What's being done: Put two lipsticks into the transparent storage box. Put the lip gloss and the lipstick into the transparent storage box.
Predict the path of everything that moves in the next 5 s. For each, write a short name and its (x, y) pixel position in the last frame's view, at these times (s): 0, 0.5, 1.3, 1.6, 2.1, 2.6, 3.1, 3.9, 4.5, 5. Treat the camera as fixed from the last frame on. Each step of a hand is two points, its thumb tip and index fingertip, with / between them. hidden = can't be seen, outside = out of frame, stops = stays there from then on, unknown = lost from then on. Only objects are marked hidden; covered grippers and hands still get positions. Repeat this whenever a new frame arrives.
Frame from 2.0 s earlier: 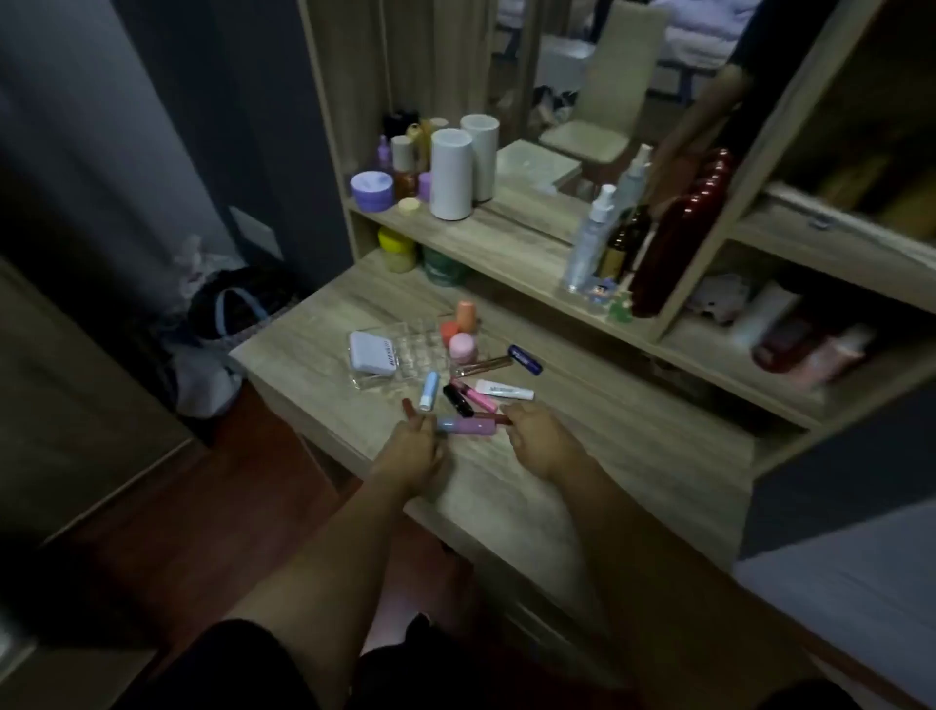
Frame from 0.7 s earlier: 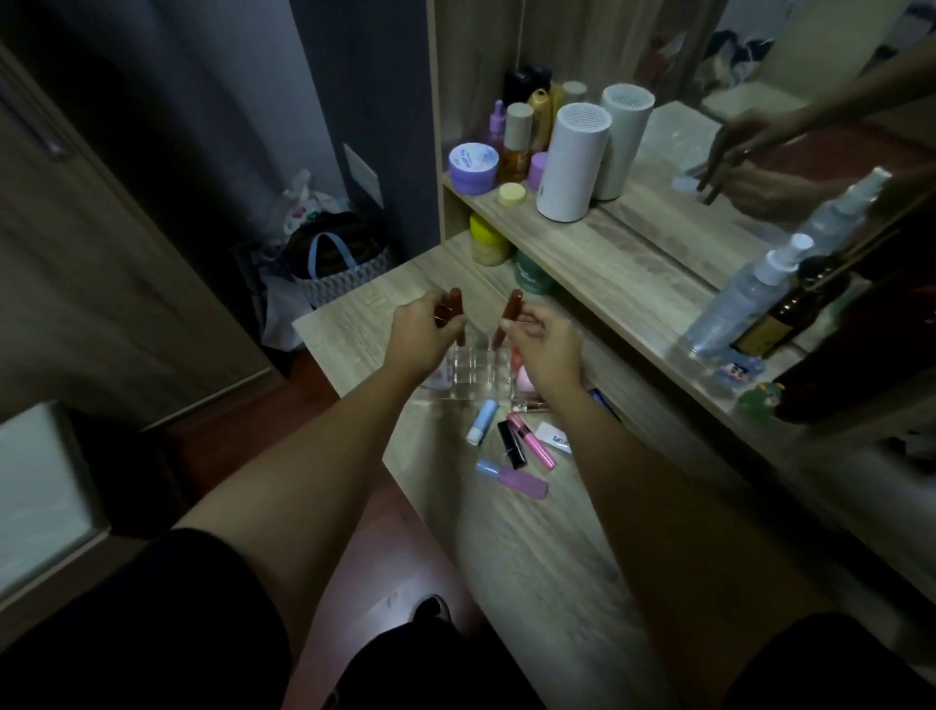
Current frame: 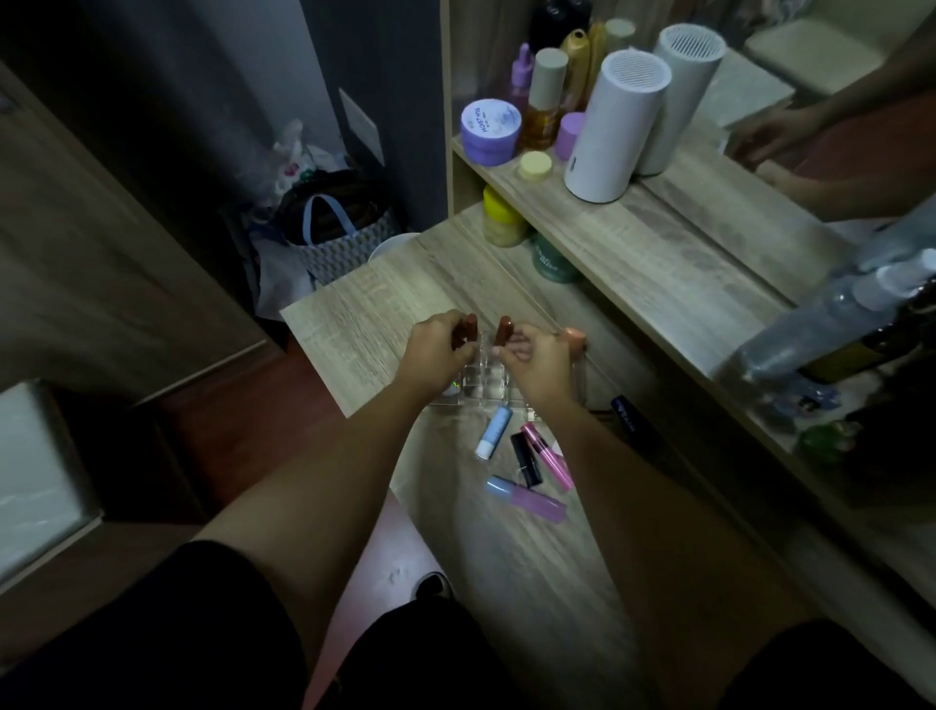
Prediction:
purple lip gloss with blue cap: (526, 499) (526, 499) (524, 494) (484, 446) (459, 364) (467, 359) stops
lip gloss with shiny silver cap: (558, 428) (558, 428) (552, 422) (566, 408) (538, 330) (524, 339) (522, 331) stops
pink lip gloss tube: (548, 455) (548, 455) (548, 455) (548, 455) (548, 455) (548, 455) (548, 455) (548, 455) (563, 462) (489, 386)
white squeeze tube: (582, 457) (582, 457) (582, 457) (582, 457) (582, 457) (582, 457) (582, 457) (584, 454) (603, 457) (551, 384)
left hand: (473, 345)/(467, 327) (468, 369)/(461, 352) (499, 496)/(503, 468) (460, 446)/(467, 423) (440, 360)/(448, 341) (476, 374)/(479, 354) (477, 363)/(471, 338) (566, 451)/(519, 422) (567, 447)/(546, 431) (486, 375)/(480, 358)
right hand: (496, 353)/(503, 333) (549, 368)/(550, 344) (572, 427)/(567, 408) (575, 417)/(563, 390) (533, 344)/(537, 336) (521, 355)/(523, 338) (531, 340)/(539, 318) (597, 463)/(593, 439) (599, 467)/(606, 449) (556, 391)/(558, 376)

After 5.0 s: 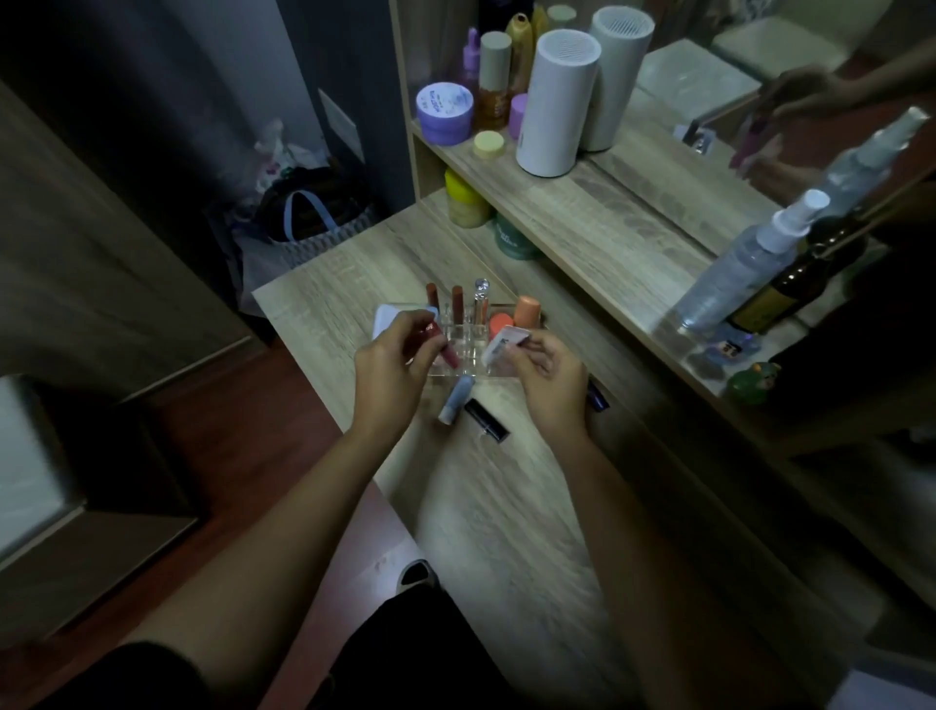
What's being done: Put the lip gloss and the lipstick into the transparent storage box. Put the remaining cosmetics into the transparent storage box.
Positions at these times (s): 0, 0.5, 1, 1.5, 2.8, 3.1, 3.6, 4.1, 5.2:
pink lip gloss tube: (445, 348) hidden hidden hidden (458, 323) stops
white squeeze tube: (503, 345) (489, 331) (494, 333) (479, 330) stops
light blue lip balm: (456, 400) (456, 400) (456, 400) (456, 400) (444, 389) (424, 352) (434, 353) stops
navy blue lip balm: (595, 395) (595, 395) (595, 395) (595, 395) (491, 386) (467, 353) (457, 350) stops
black lipstick: (486, 420) (486, 420) (486, 420) (486, 420) (486, 420) (486, 420) (486, 420) (486, 420) (489, 345)
left hand: (438, 335)/(433, 319) (456, 317)/(448, 310) (465, 324)/(457, 306) (459, 337)/(454, 322) (446, 401)/(441, 392) (433, 365)/(423, 355) (434, 358)/(427, 351) (429, 386)/(419, 378) (458, 429)/(442, 387)
right hand: (509, 352)/(509, 337) (494, 334)/(495, 320) (501, 338)/(504, 320) (507, 342)/(511, 324) (487, 401)/(499, 380) (464, 367)/(477, 345) (459, 362)/(464, 343) (485, 398)/(488, 380) (495, 357)/(496, 331)

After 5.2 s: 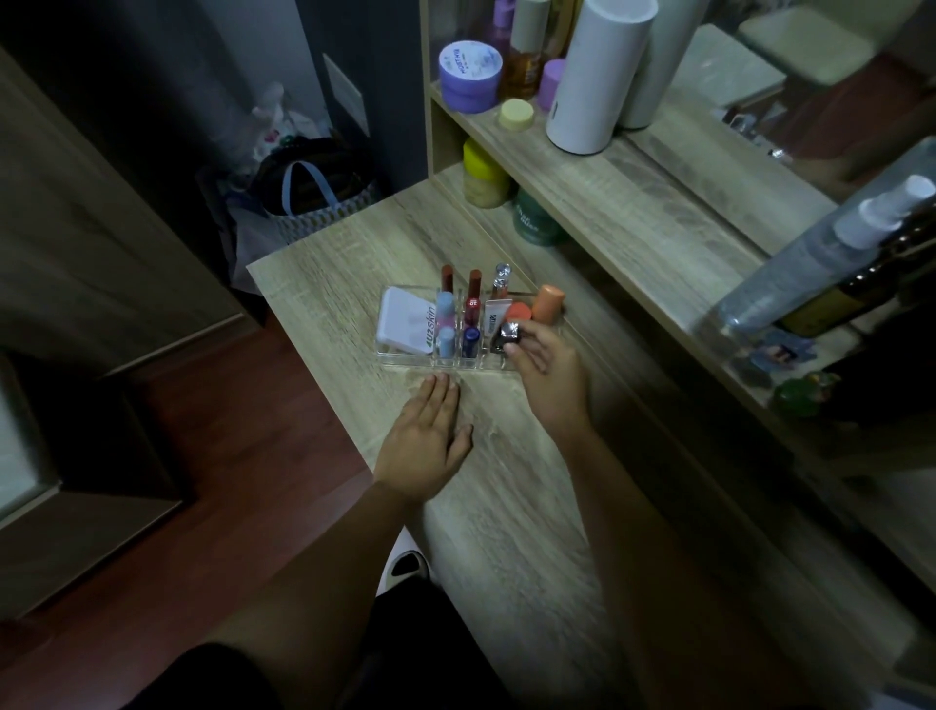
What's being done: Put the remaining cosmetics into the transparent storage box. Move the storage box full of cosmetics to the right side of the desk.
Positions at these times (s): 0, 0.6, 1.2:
left hand: (467, 426)/(451, 380) (467, 424)/(451, 378) (411, 383)/(374, 351)
right hand: (513, 350)/(514, 321) (501, 354)/(504, 326) (522, 389)/(559, 356)

